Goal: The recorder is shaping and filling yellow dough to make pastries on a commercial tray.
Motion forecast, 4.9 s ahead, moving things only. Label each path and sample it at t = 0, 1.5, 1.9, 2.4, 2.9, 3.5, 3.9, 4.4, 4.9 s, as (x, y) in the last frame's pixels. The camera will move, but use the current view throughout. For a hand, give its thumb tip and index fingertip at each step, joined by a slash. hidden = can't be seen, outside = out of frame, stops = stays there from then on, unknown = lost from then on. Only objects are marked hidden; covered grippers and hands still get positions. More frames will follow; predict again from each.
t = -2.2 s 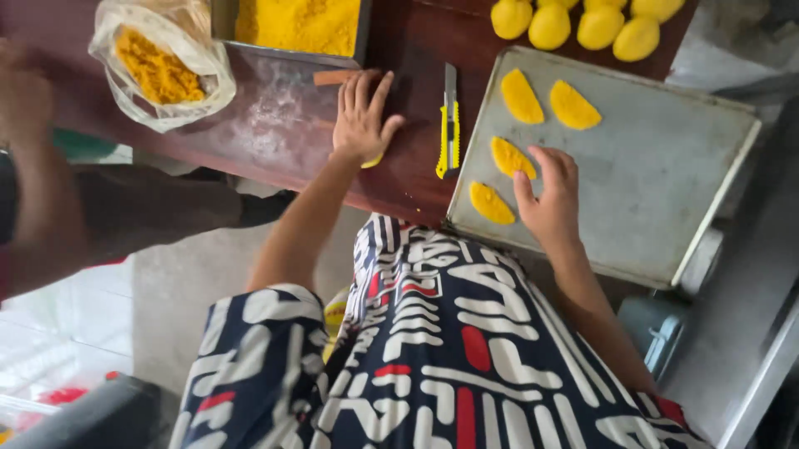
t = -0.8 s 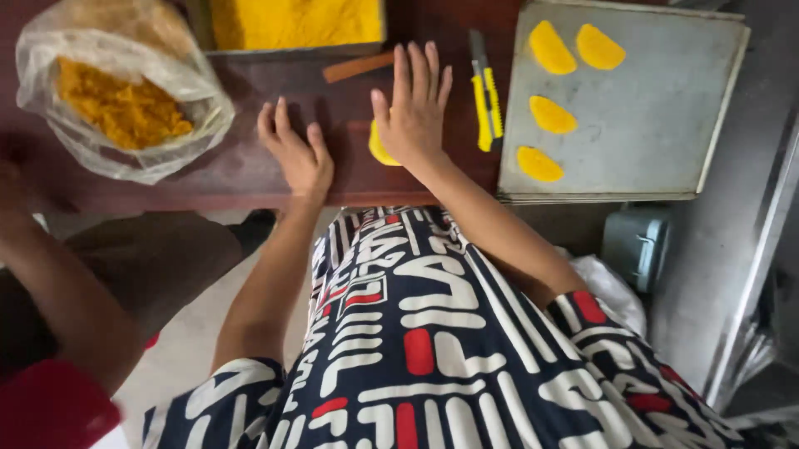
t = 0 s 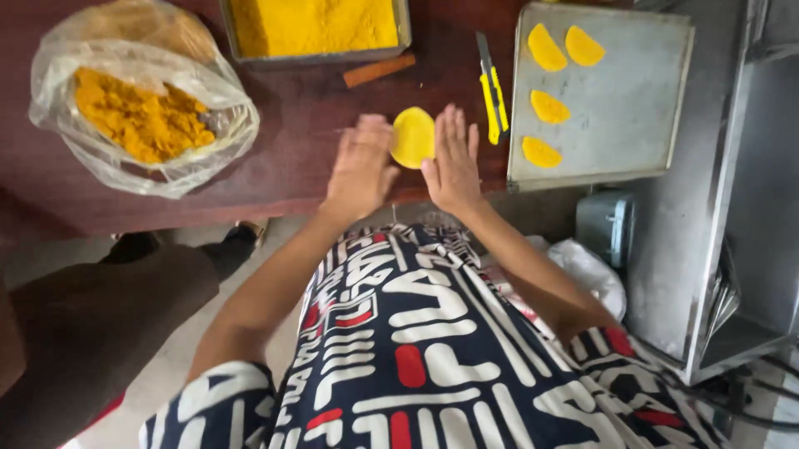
yellow utility knife: (492, 90) (492, 90) (481, 79) (485, 119) (502, 144) (483, 162) (471, 174) (455, 190) (489, 93)
yellow dough piece: (413, 137) (422, 137) (415, 139) (437, 152) (431, 135) (417, 134) (422, 133) (422, 133) (437, 134)
left hand: (397, 172)/(386, 127) (348, 178)/(309, 152) (431, 198)/(421, 151) (434, 177)/(406, 132) (460, 167)/(443, 117) (409, 197)/(399, 157) (381, 189)/(378, 152) (403, 122)/(394, 83) (414, 136)/(410, 127)
right hand: (426, 155)/(444, 113) (369, 174)/(387, 119) (474, 97)/(488, 67) (485, 115)/(494, 102) (514, 145)/(540, 106) (413, 172)/(427, 124) (409, 159)/(423, 110) (453, 203)/(463, 152) (430, 126)/(428, 88)

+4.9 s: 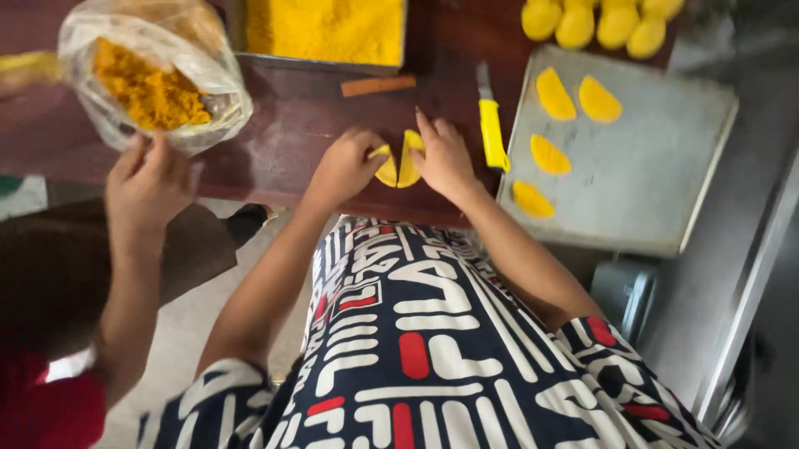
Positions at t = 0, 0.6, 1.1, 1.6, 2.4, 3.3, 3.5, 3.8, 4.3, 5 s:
yellow dough piece: (411, 158) (331, 15) outside outside (403, 120) (584, 214) stops
yellow dough half-moon: (385, 165) (292, 168) (228, 162) (222, 170) (335, 158) (600, 196) (599, 195) (605, 190) (509, 154) outside
left hand: (386, 155)/(385, 146) (294, 169)/(293, 164) (247, 169)/(250, 164) (248, 176)/(249, 169) (363, 116)/(373, 108) (586, 201)/(573, 192) (580, 197)/(569, 188) (596, 198)/(574, 178) (498, 148)/(483, 108) (252, 141)/(231, 115)
right hand: (414, 150)/(419, 113) (346, 24)/(339, 6) (264, 11)/outside (258, 22)/outside (467, 83)/(402, 91) (594, 223)/(590, 212) (594, 225)/(592, 218) (608, 226)/(622, 214) (515, 168)/(503, 145) (278, 9)/outside

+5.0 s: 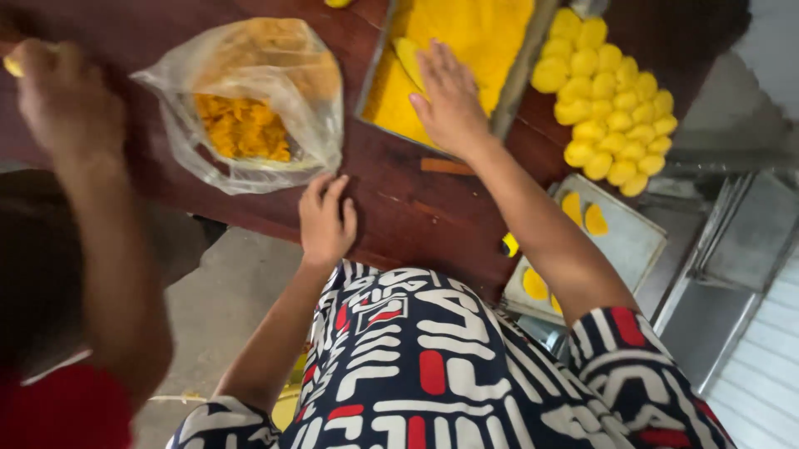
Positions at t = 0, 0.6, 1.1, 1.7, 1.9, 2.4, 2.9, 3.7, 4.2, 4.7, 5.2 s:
yellow dough half-moon: (409, 60) (410, 46) (478, 73) (577, 279) (592, 279) (582, 261) stops
yellow dough piece: (578, 152) (578, 152) (578, 152) (578, 152) (578, 152) (578, 152) (578, 152) (594, 164) (479, 235) (480, 256) (478, 266)
left hand: (349, 200)/(343, 174) (353, 201)/(347, 178) (381, 201)/(381, 181) (585, 269)/(574, 265) (602, 271)/(588, 260) (601, 259)/(591, 248) (603, 259)/(604, 243) (600, 172)/(603, 152) (486, 250)/(494, 212) (490, 266)/(499, 238) (458, 258)/(472, 236)
right hand: (417, 96)/(420, 51) (401, 97)/(413, 45) (552, 50)/(477, 48) (625, 282)/(592, 265) (626, 289)/(610, 274) (597, 274)/(594, 268) (603, 281)/(611, 275) (587, 258)/(598, 246) (516, 286)/(520, 274) (534, 318)/(537, 307) (523, 301)/(534, 285)

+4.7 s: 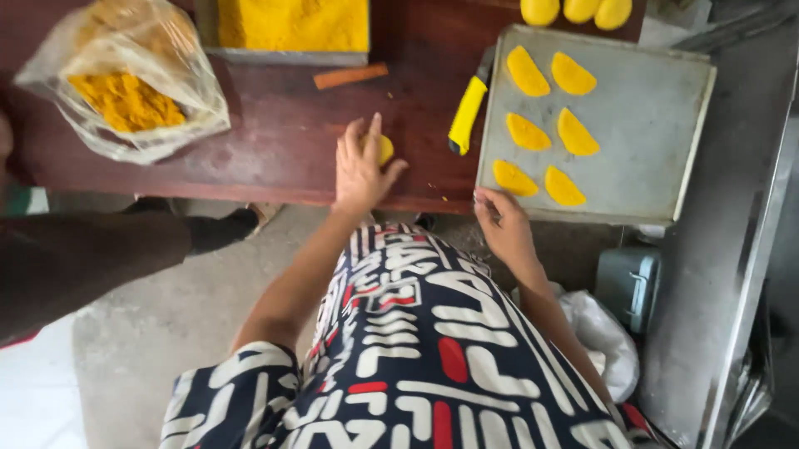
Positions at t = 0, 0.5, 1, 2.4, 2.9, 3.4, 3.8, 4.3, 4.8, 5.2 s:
yellow utility knife: (471, 105) (471, 105) (471, 105) (471, 105) (471, 105) (447, 102) (447, 115) (460, 157) (455, 166) (444, 162)
yellow dough piece: (380, 150) (377, 161) (355, 173) (356, 165) (364, 157) (375, 161) (381, 151) (378, 156) (386, 167) (389, 162)
left hand: (398, 160)/(378, 118) (356, 161)/(339, 123) (280, 126)/(252, 94) (272, 121)/(249, 91) (344, 185)/(340, 142) (383, 191)/(370, 146) (415, 185)/(391, 131) (429, 215)/(405, 159) (389, 196)/(365, 150) (393, 183)/(371, 138)
right hand: (479, 207)/(481, 193) (426, 181)/(431, 157) (317, 117)/(336, 78) (338, 116)/(360, 74) (419, 127)/(441, 95) (450, 138)/(463, 101) (449, 138)/(473, 103) (471, 170)/(472, 144) (465, 187)/(460, 161) (462, 187)/(450, 154)

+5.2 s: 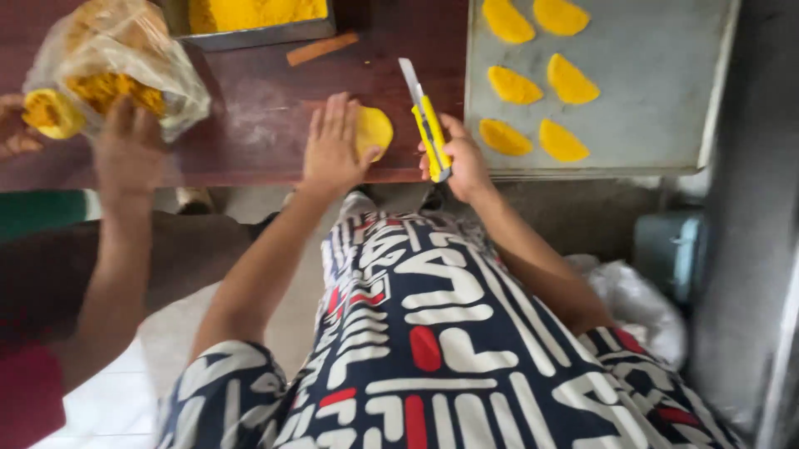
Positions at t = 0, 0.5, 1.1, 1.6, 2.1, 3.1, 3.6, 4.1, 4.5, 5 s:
yellow utility knife: (427, 125) (422, 120) (444, 118) (418, 114) (418, 110) (417, 102) stops
yellow dough piece: (371, 132) (356, 125) (357, 123) (360, 129) (358, 128) (359, 127) (359, 137) outside outside outside
yellow dough half-moon: hidden hidden hidden hidden hidden (343, 133) (266, 121) (224, 130) (202, 130) (178, 129)
left hand: (377, 153)/(349, 109) (381, 157)/(370, 105) (399, 182)/(389, 128) (366, 171)/(344, 121) (349, 164)/(341, 121) (343, 126)/(337, 105) (264, 119)/(257, 104) (221, 127)/(216, 117) (204, 129)/(200, 119) (177, 132)/(172, 118)
right hand: (445, 147)/(430, 115) (424, 143)/(426, 111) (469, 122)/(443, 114) (411, 131)/(430, 84) (352, 172)/(360, 124) (398, 114)/(409, 76) (363, 130)/(358, 113) outside outside outside

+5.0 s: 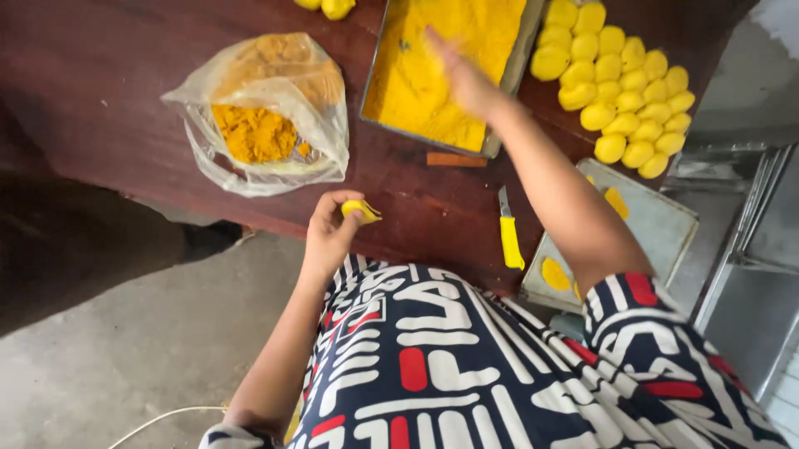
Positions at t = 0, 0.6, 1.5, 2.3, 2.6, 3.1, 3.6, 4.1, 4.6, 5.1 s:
yellow dough piece: (433, 82) (460, 110) (609, 280) (630, 301) (627, 293) (627, 293) hidden hidden hidden hidden
yellow dough half-moon: (361, 211) (430, 195) (574, 280) (631, 284) (644, 286) (579, 201) (548, 164) (515, 123) (478, 78) (466, 70)
left hand: (359, 213)/(358, 198) (454, 164)/(452, 148) (606, 267)/(597, 260) (633, 292)/(628, 283) (664, 274)/(654, 271) (505, 199)/(502, 180) (376, 199)/(377, 186) (385, 200)/(386, 191) (423, 142)/(419, 119) (460, 71)/(452, 65)
right hand: (427, 64)/(423, 35) (463, 94)/(451, 100) (635, 273)/(613, 255) (638, 311)/(641, 307) (662, 311)/(666, 298) (590, 209)/(580, 190) (414, 106)/(428, 65) (397, 120)/(402, 63) (559, 41)/(472, 52) (481, 94)/(476, 66)

